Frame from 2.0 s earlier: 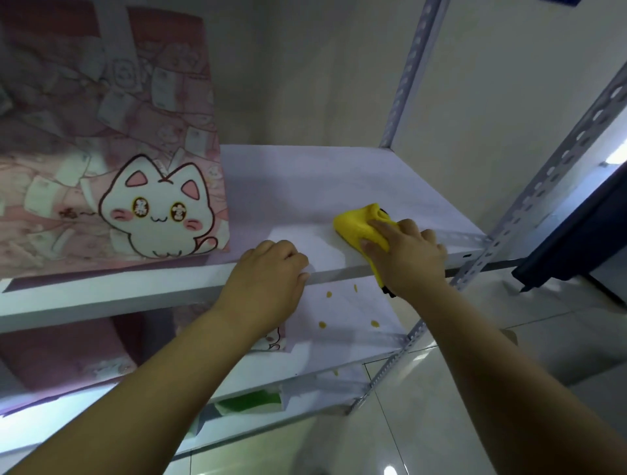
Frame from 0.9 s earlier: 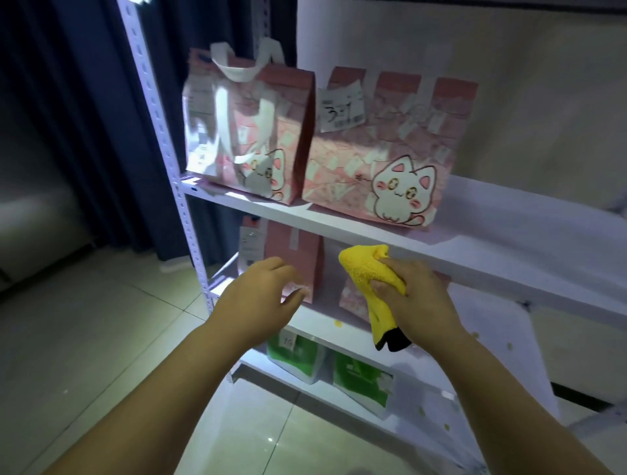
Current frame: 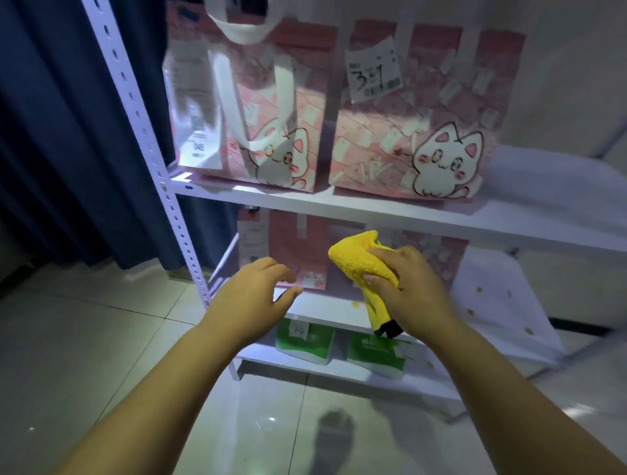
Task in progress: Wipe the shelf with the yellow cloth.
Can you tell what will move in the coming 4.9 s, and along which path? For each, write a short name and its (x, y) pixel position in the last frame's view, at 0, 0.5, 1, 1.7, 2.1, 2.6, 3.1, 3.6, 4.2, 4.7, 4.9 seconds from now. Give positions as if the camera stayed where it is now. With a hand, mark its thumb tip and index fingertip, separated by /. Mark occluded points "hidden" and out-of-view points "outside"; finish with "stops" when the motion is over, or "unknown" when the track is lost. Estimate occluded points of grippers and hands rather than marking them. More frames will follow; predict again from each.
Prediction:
yellow cloth with black trim: (367, 274) (498, 334) (540, 360) (470, 315) (484, 324) (532, 336) (500, 324) (501, 311) (474, 302) (464, 277) (481, 302)
left hand: (302, 283)/(296, 275) (434, 325)/(426, 319) (489, 370)/(479, 365) (440, 352)/(437, 330) (437, 347)/(439, 332) (461, 341)/(461, 336) (462, 348)/(462, 348) (470, 332)/(463, 323) (470, 327)/(463, 332) (469, 326)/(464, 330) (465, 331)/(463, 331)
right hand: (367, 271)/(367, 241) (502, 333)/(497, 309) (544, 356)/(538, 338) (472, 318)/(467, 305) (487, 328)/(486, 314) (533, 352)/(540, 328) (505, 332)/(500, 316) (504, 320)/(501, 304) (476, 312)/(468, 297) (468, 285)/(460, 271) (486, 310)/(479, 295)

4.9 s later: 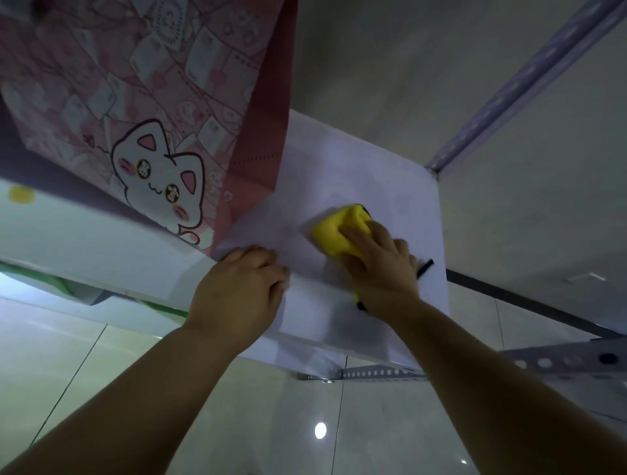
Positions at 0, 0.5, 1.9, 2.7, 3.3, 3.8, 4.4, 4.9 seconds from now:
yellow cloth with black trim: (341, 237) (352, 259) (51, 250) outside outside outside outside outside
left hand: (275, 291)/(277, 289) (272, 287)/(277, 285) outside outside outside outside outside outside
right hand: (343, 254)/(342, 224) (345, 274)/(356, 241) (31, 251)/(72, 210) outside outside outside outside outside

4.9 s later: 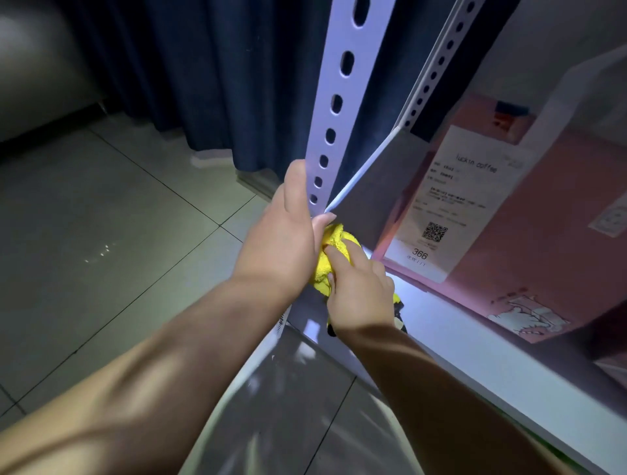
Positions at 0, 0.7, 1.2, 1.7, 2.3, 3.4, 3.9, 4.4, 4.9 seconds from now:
yellow cloth with black trim: (330, 261) (326, 265) (324, 269) (358, 361) outside outside outside outside outside
left hand: (327, 209)/(310, 171) (324, 213)/(312, 176) (321, 213)/(311, 176) (318, 296)/(313, 266) outside/(448, 463) outside outside outside outside
right hand: (336, 279)/(325, 243) (341, 278)/(323, 244) (335, 278)/(319, 257) (363, 367)/(346, 344) outside outside outside outside/(581, 465) outside

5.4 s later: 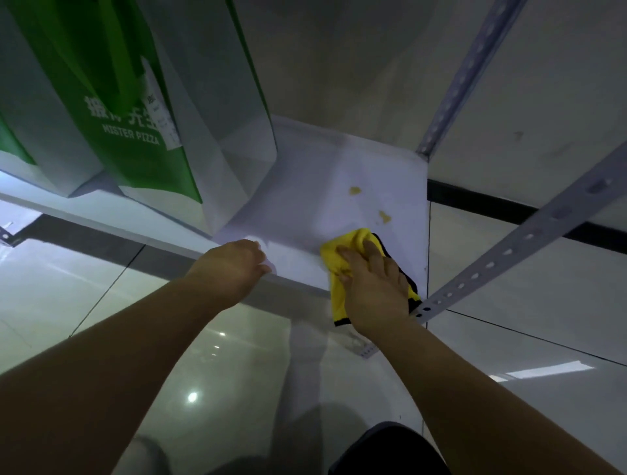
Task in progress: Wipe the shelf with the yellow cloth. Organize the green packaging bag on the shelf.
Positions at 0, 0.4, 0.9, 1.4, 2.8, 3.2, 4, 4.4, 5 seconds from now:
yellow cloth with black trim: (349, 262) (375, 234) (372, 190) (359, 205) (344, 246) (368, 263) stops
green Mister Pizza bag with barcode label: (147, 108) (147, 108) (147, 108) (147, 108) (147, 108) (147, 108) (218, 91) (258, 88) (254, 88)
left hand: (263, 270)/(278, 264) (285, 256)/(286, 236) (280, 256)/(282, 237) (277, 255)/(278, 241) (226, 268)/(233, 255) (129, 235)/(129, 221) (175, 178)/(158, 139) (209, 175)/(199, 134) (122, 179)/(118, 158)
right hand: (347, 271)/(341, 246) (361, 242)/(372, 213) (361, 191)/(366, 169) (354, 207)/(355, 183) (335, 248)/(344, 236) (226, 231)/(228, 232) (272, 187)/(285, 175) (286, 186)/(312, 165) (179, 182)/(185, 181)

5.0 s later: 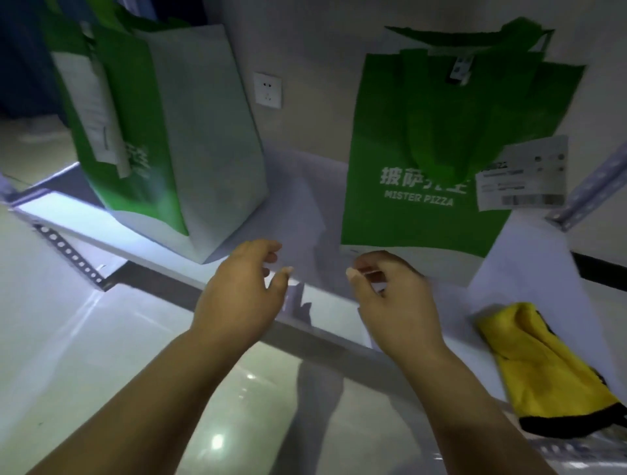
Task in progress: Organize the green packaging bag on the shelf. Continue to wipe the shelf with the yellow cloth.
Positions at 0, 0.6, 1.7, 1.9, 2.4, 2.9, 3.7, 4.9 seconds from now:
yellow cloth with black trim: (544, 367) (544, 367) (544, 367) (544, 367) (511, 340) (505, 366) (276, 339) (101, 204)
green Mister Pizza bag with receipt marked 14: (157, 142) (157, 142) (245, 132) (245, 155) stops
left hand: (288, 262)/(281, 236) (118, 211)/(98, 191) (217, 207)/(208, 189) (274, 226)/(272, 207) (440, 314)/(436, 291) (438, 362)/(430, 340) (165, 290)/(165, 275) (53, 208)/(56, 208)
right hand: (351, 269)/(352, 265) (166, 220)/(197, 191) (290, 223)/(302, 208) (341, 256)/(343, 246) (486, 331)/(542, 292) (494, 362)/(511, 325) (247, 330)/(271, 288) (68, 196)/(84, 186)

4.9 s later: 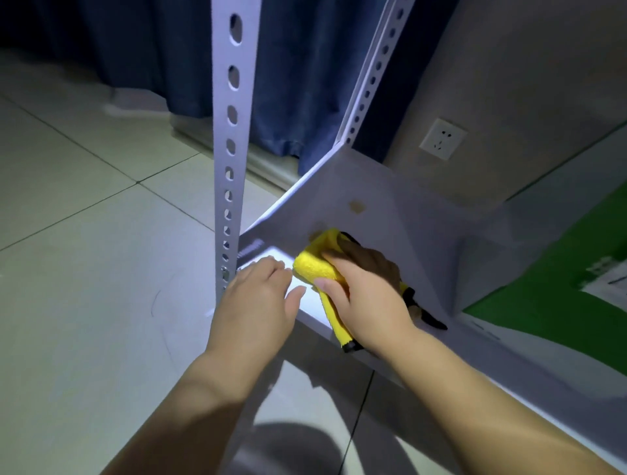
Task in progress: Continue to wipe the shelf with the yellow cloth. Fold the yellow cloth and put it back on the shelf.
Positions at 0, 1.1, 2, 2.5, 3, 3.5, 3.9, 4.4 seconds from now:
yellow cloth with black trim: (325, 274) (338, 237) (338, 252) (344, 293) (410, 421) hidden hidden hidden
left hand: (301, 286)/(290, 280) (289, 284)/(286, 282) (287, 282)/(285, 277) (292, 293)/(292, 281) (326, 413)/(333, 425) unknown
right hand: (318, 272)/(320, 252) (335, 237)/(335, 210) (336, 258)/(336, 231) (339, 293)/(345, 266) (414, 446)/(382, 375) unknown

